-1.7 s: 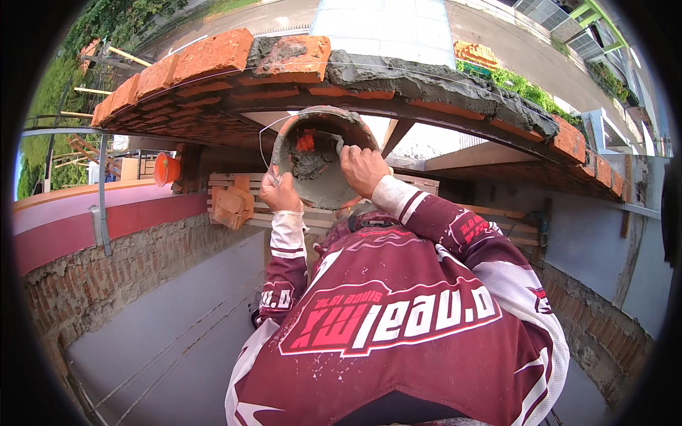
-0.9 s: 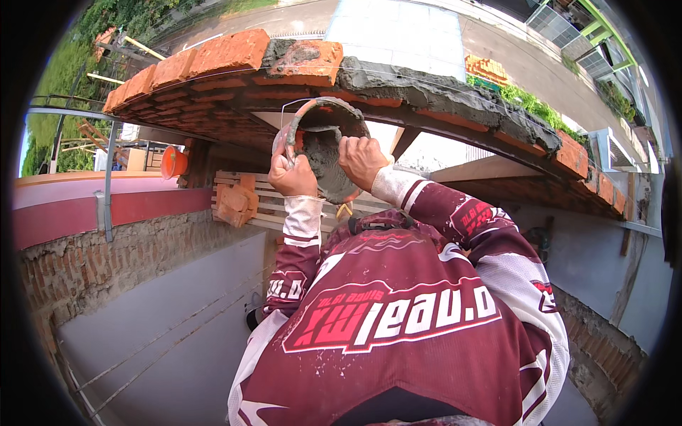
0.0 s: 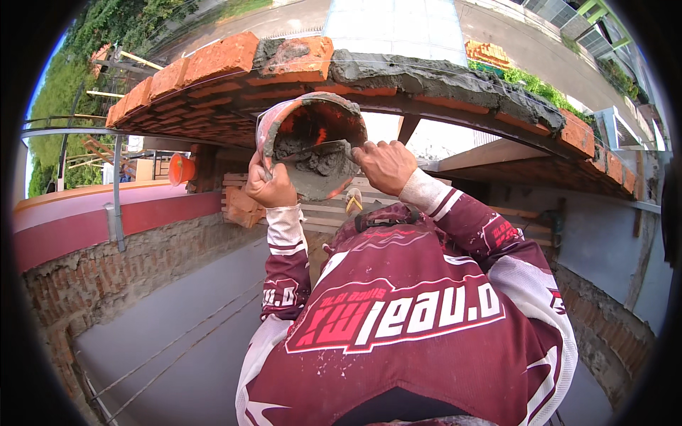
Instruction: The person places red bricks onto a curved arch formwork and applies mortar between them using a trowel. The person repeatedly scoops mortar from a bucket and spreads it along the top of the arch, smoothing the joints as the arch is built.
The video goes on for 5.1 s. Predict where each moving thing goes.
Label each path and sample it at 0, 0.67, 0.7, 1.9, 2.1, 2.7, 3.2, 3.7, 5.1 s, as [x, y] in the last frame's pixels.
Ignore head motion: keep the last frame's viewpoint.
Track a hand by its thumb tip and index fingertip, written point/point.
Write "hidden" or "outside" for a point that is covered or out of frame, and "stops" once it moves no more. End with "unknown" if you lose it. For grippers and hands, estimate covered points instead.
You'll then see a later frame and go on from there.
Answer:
mortar-stained orange bucket: [311, 145] [332, 157] [332, 155] [365, 163] [367, 160] [368, 163] [363, 158] [336, 166] [327, 173]
pointed steel trowel: [337, 149] [344, 167] [345, 162] [512, 161] [564, 136] [575, 131] [552, 135] [539, 119] [528, 150]
left hand: [276, 166]/[273, 176] [289, 169]/[290, 162] [291, 167]/[291, 161] [324, 170]/[318, 167] [328, 168]/[323, 167] [330, 172]/[324, 172] [324, 168]/[318, 165] [299, 173]/[296, 173] [290, 179]/[288, 178]
right hand: [364, 164]/[364, 154] [366, 184]/[366, 175] [372, 181]/[369, 170] [530, 182]/[529, 195] [570, 163]/[569, 165] [586, 154]/[581, 164] [566, 151]/[562, 164] [551, 138]/[555, 146] [519, 173]/[525, 173]

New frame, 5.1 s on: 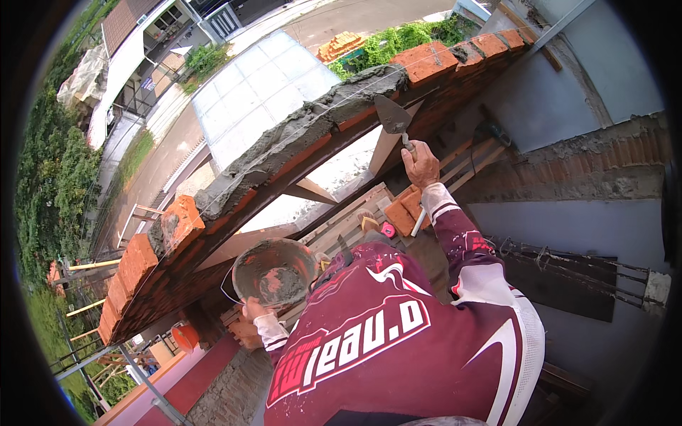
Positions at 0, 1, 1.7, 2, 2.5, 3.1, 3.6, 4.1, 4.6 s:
mortar-stained orange bucket: [275, 274] [276, 265] [252, 269] [254, 268] [243, 285] [241, 293] [237, 288] [225, 294] [238, 308]
pointed steel trowel: [396, 121] [335, 171] [254, 253] [247, 259] [252, 247] [256, 256] [267, 292] [267, 283] [247, 282]
left hand: [254, 299]/[252, 299] [261, 293]/[257, 292] [243, 300]/[240, 299] [243, 300]/[240, 296] [246, 305]/[248, 311] [244, 310]/[249, 318] [242, 308]/[245, 317] [234, 311]/[237, 316] [242, 321]/[245, 325]
right hand: [405, 147]/[411, 140] [363, 196]/[363, 189] [281, 255]/[273, 246] [275, 264]/[270, 254] [274, 259]/[268, 250] [279, 267]/[276, 259] [284, 291]/[284, 283] [275, 281]/[277, 271] [264, 272]/[257, 268]

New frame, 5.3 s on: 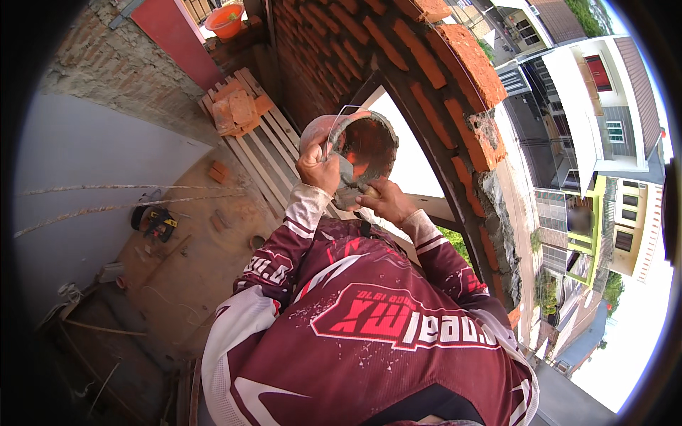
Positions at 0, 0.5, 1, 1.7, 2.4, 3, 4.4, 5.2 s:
mortar-stained orange bucket: [352, 152] [283, 157] [266, 173] [272, 175] [268, 171] [269, 172] [267, 169] [258, 177]
pointed steel trowel: [350, 183] [328, 160] [416, 121] [395, 102] [411, 114] [367, 101] [408, 119] [383, 99]
left hand: [329, 152]/[328, 143] [252, 159]/[251, 162] [233, 182]/[226, 178] [238, 182]/[231, 176] [235, 182]/[229, 175] [235, 184]/[226, 177] [233, 182]/[228, 175] [225, 190]/[222, 188]
right hand: [357, 198]/[367, 197] [364, 185]/[367, 176] [427, 148]/[425, 155] [384, 126]/[400, 118] [404, 132]/[415, 132] [371, 125]/[381, 125] [420, 153]/[429, 141] [402, 121]/[401, 131]

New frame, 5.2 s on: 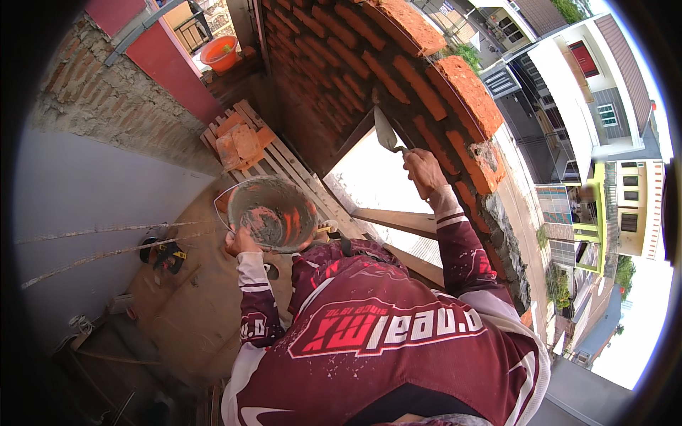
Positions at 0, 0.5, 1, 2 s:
pointed steel trowel: [387, 133] [380, 112] [413, 145] [407, 157]
left hand: [241, 229]/[237, 227] [244, 225]/[240, 225] [239, 220]/[233, 216] [243, 220]/[236, 213]
right hand: [407, 154]/[406, 161] [369, 140]/[384, 133] [399, 167]/[413, 162] [394, 185]/[409, 179]

